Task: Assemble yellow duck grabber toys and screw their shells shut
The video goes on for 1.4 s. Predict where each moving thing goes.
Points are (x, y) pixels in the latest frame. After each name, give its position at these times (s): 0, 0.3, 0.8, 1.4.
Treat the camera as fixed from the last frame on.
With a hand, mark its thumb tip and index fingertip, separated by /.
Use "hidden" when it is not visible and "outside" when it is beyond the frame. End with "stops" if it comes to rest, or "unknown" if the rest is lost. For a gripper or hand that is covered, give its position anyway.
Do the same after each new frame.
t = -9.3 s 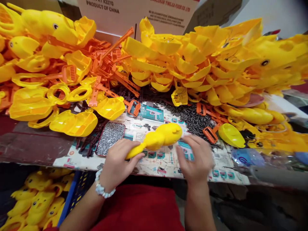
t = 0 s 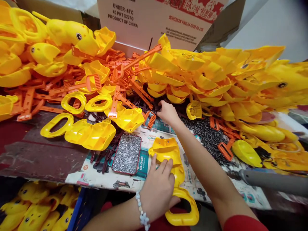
yellow duck shell half with loop handle: (172, 173) (171, 172) (176, 168) (175, 174)
small dark plastic lever: hidden (169, 114) (175, 138) (168, 143)
left hand: (186, 200)/(174, 178) (196, 210)/(183, 179) (189, 201)/(187, 175) (189, 202)/(188, 176)
right hand: (156, 110)/(158, 106) (171, 118)/(168, 115) (179, 138)/(175, 138) (169, 142)/(168, 145)

